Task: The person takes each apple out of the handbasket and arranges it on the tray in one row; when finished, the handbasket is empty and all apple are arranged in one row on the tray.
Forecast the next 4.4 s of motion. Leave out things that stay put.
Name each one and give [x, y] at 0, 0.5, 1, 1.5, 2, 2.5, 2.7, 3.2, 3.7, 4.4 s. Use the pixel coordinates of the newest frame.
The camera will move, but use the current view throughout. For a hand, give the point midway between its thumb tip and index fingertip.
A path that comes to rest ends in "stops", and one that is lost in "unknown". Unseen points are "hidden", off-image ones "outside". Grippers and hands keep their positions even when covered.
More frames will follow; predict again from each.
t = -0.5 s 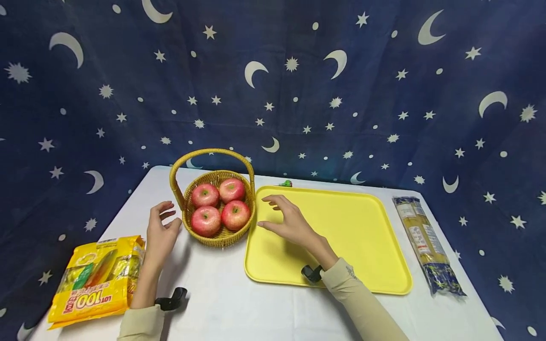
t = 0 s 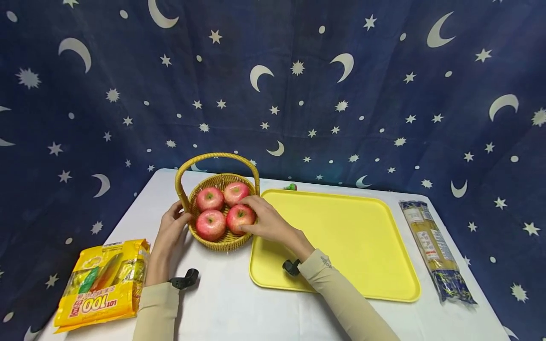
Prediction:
red apple: [241, 219] [238, 220] [238, 218] [246, 213] [263, 205] [289, 192] [287, 197] [281, 207] stops
right hand: [240, 217] [235, 220] [235, 217] [242, 214] [258, 206] [287, 189] [285, 194] [279, 205] [279, 207] [281, 195]

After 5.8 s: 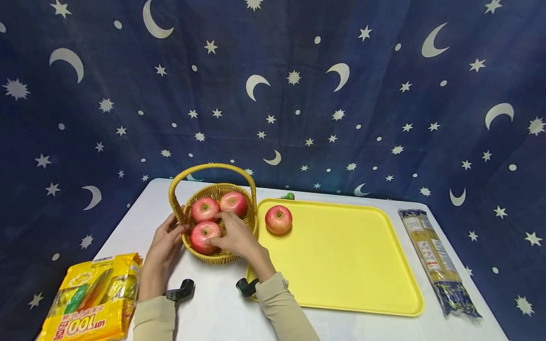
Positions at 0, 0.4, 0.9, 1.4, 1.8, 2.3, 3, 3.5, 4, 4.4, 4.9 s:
red apple: [206, 237] [205, 237] [212, 234] [232, 234] [264, 230] [294, 221] [312, 220] stops
right hand: [211, 229] [204, 235] [212, 233] [231, 234] [263, 231] [295, 221] [313, 219] [314, 222] [316, 219] [300, 216] [259, 220]

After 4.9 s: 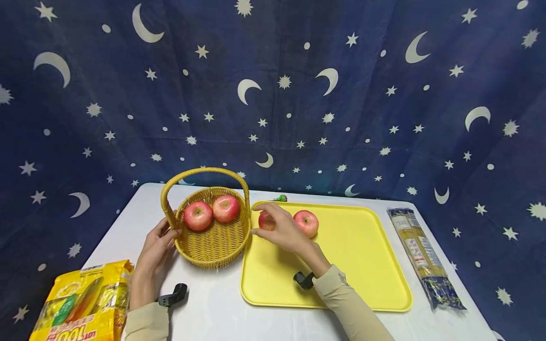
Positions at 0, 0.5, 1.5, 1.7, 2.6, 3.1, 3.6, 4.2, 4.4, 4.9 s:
red apple: [226, 209] [226, 209] [223, 219] [223, 223] [234, 232] [266, 228] [306, 222] [337, 223] [339, 225] [335, 227]
right hand: [253, 222] [217, 224] [217, 221] [217, 225] [228, 233] [261, 230] [302, 224] [336, 222] [338, 224] [334, 227]

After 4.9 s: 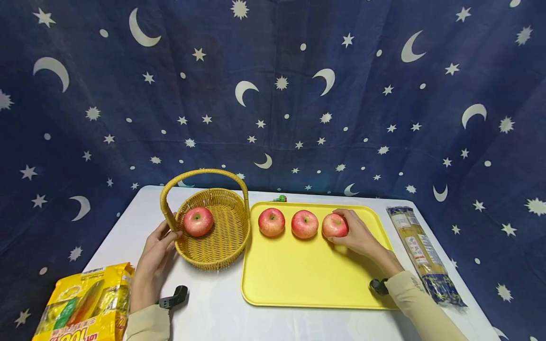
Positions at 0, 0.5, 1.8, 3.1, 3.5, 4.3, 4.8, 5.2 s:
red apple: [198, 222] [198, 222] [198, 222] [193, 223] [201, 228] [208, 227] [226, 231] [247, 233]
right hand: [334, 227] [332, 225] [253, 228] [191, 225] [198, 230] [202, 228] [223, 231] [245, 233]

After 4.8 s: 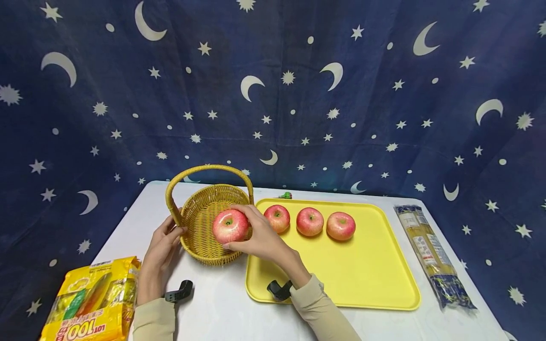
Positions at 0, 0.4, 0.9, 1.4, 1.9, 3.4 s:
red apple: [231, 227] [251, 230] [285, 224] [314, 220] [345, 213] [371, 229]
right hand: [227, 227] [250, 230] [286, 224] [315, 220] [348, 211] [375, 228]

